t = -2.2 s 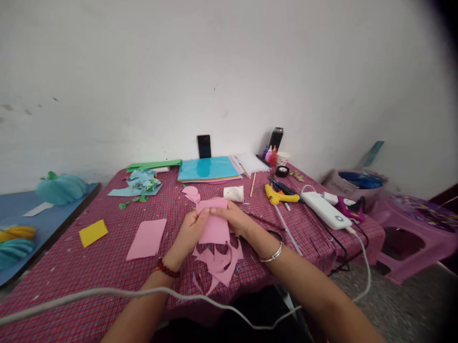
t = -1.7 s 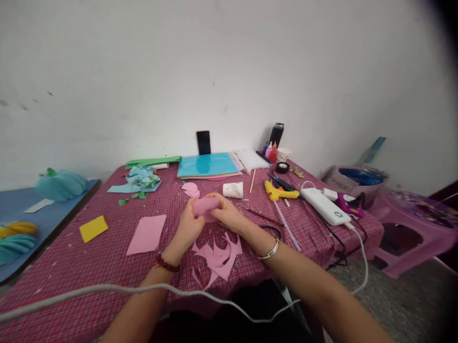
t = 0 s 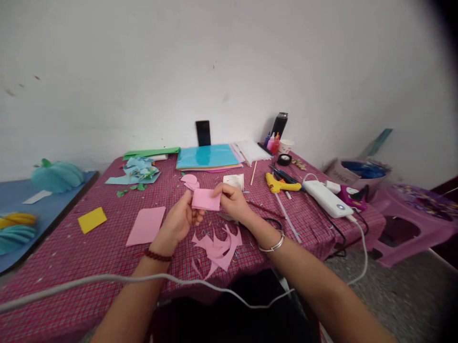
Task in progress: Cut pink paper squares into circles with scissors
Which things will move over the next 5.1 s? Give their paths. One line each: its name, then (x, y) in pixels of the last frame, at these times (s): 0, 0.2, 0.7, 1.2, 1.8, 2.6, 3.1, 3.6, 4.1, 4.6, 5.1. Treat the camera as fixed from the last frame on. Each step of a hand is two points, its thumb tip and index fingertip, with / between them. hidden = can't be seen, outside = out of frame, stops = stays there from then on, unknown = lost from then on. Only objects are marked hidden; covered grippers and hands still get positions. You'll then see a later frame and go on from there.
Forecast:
pink paper sheet: (206, 199) (207, 200) (206, 200) (206, 200) (211, 203) (208, 211) (208, 206) (195, 202) (156, 189) (178, 193) (201, 205)
pink semicircle paper template: hidden hidden hidden hidden hidden hidden hidden hidden (199, 205) (202, 190) (199, 202)
left hand: (191, 190)/(201, 200) (196, 193)/(202, 206) (203, 198)/(200, 207) (205, 200)/(201, 206) (210, 205)/(206, 210) (204, 202)/(201, 210) (198, 198)/(195, 207) (192, 197)/(192, 198) (162, 194)/(152, 194) (176, 196)/(175, 194) (197, 199)/(202, 198)
right hand: (218, 196)/(213, 198) (219, 197)/(213, 200) (220, 198)/(213, 201) (220, 199)/(212, 202) (210, 201)/(215, 204) (209, 204)/(215, 211) (213, 196)/(219, 200) (212, 198)/(203, 195) (204, 206)/(205, 201) (207, 189)/(210, 193) (204, 202)/(204, 203)

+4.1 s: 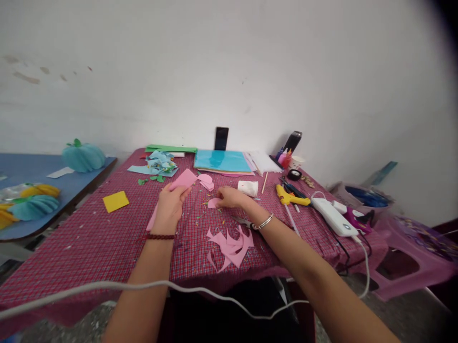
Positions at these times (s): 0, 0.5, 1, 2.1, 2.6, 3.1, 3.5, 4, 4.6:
pink paper sheet: (184, 181) (200, 189) (219, 203) (216, 208) (219, 200) (223, 194) stops
pink semicircle paper template: (213, 203) (221, 189) (217, 200) (215, 210) (217, 203) (221, 197) stops
left hand: (188, 187)/(179, 186) (198, 191)/(198, 189) (216, 197)/(221, 197) (212, 208)/(210, 207) (214, 195)/(210, 204) (220, 196)/(216, 205) (218, 196)/(212, 193) (218, 199)/(215, 193) (214, 192)/(212, 198)
right hand: (218, 205)/(220, 201) (226, 189)/(228, 193) (223, 200)/(222, 202) (221, 209)/(222, 210) (221, 204)/(225, 206) (224, 197)/(224, 199) stops

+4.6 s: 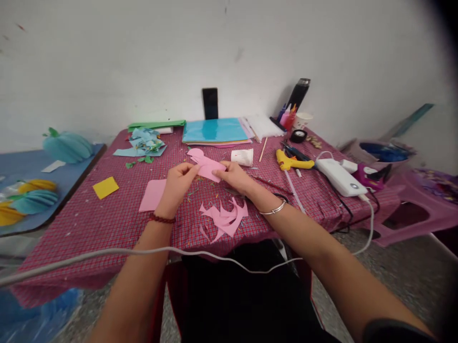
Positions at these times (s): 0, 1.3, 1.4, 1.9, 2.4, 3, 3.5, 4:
right hand: (212, 173)/(216, 175) (216, 162)/(219, 172) (216, 162)/(219, 172) (216, 162)/(222, 172) (216, 160)/(219, 172) (213, 162)/(213, 181) (210, 168)/(212, 179) (209, 173)/(213, 178)

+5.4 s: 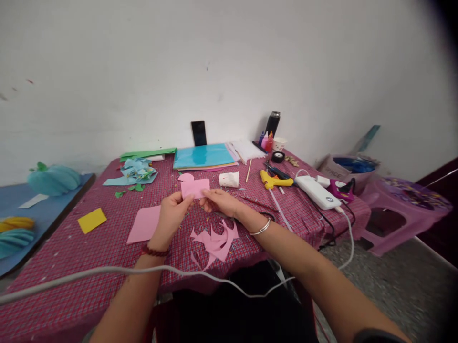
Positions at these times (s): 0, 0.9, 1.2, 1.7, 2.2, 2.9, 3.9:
left hand: (195, 197)/(192, 202) (196, 199)/(195, 207) (203, 200)/(199, 217) (194, 195)/(199, 206) (198, 199)/(195, 205) (191, 195)/(189, 200) (202, 199)/(199, 198)
right hand: (202, 191)/(202, 205) (201, 200)/(202, 201) (201, 196)/(201, 197) (202, 194)/(203, 197) (201, 196)/(203, 201) (199, 200)/(203, 204) (202, 197)/(202, 197)

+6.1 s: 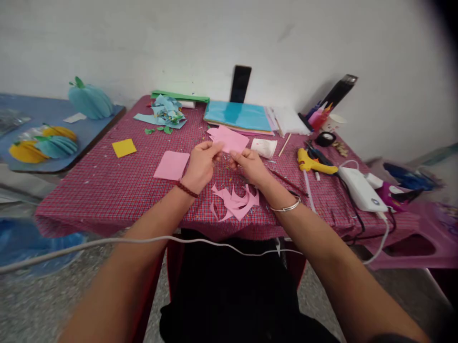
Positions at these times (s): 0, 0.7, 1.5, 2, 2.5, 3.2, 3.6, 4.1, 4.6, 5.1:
pink paper sheet: (230, 141) (232, 142) (233, 151) (213, 141) (218, 130) (256, 139) (242, 146) (240, 151) stops
pink semicircle paper template: (228, 146) (230, 146) (231, 154) (210, 145) (215, 135) (251, 147) (238, 153) (236, 157) stops
black scissors: (293, 194) (293, 194) (293, 194) (293, 194) (276, 197) (299, 193) (273, 202) (268, 200) (267, 202) (269, 204)
left hand: (224, 142)/(216, 148) (233, 149)/(227, 153) (236, 155)/(232, 153) (215, 145)/(209, 144) (221, 137)/(213, 133) (262, 150)/(253, 147) (252, 154)/(239, 146) (249, 159)/(238, 153) (244, 162)/(235, 161) (246, 158)/(238, 157)
right hand: (231, 151)/(232, 162) (232, 153)/(232, 164) (236, 151)/(239, 156) (273, 171)/(270, 172) (291, 208)/(281, 192) (340, 238)/(288, 182) (282, 231)/(262, 186) (274, 228)/(258, 187) (274, 225)/(256, 188) (277, 226)/(260, 191)

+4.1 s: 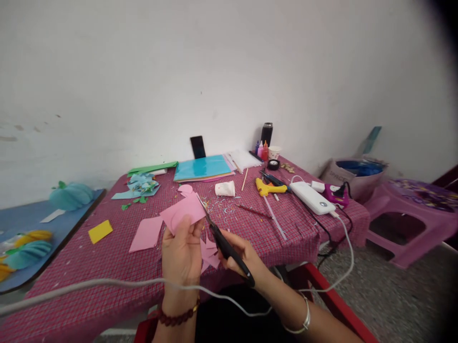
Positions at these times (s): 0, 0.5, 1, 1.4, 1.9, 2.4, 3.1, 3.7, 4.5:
pink paper sheet: (183, 212) (184, 213) (184, 214) (184, 215) (184, 215) (186, 212) (193, 215) stops
pink semicircle paper template: (182, 218) (182, 219) (182, 219) (182, 220) (180, 218) (182, 216) (191, 219) stops
left hand: (192, 216)/(183, 214) (192, 218)/(184, 220) (190, 216)/(185, 216) (190, 218)/(184, 217) (190, 217)/(183, 218) (193, 214)/(187, 216) (202, 219)/(195, 218) stops
right hand: (224, 267)/(213, 232) (224, 264)/(212, 234) (224, 264)/(213, 236) (226, 267)/(213, 240) (229, 268)/(215, 241) (232, 266)/(217, 238) (235, 264)/(218, 236) (233, 261)/(219, 235) (234, 260)/(221, 237)

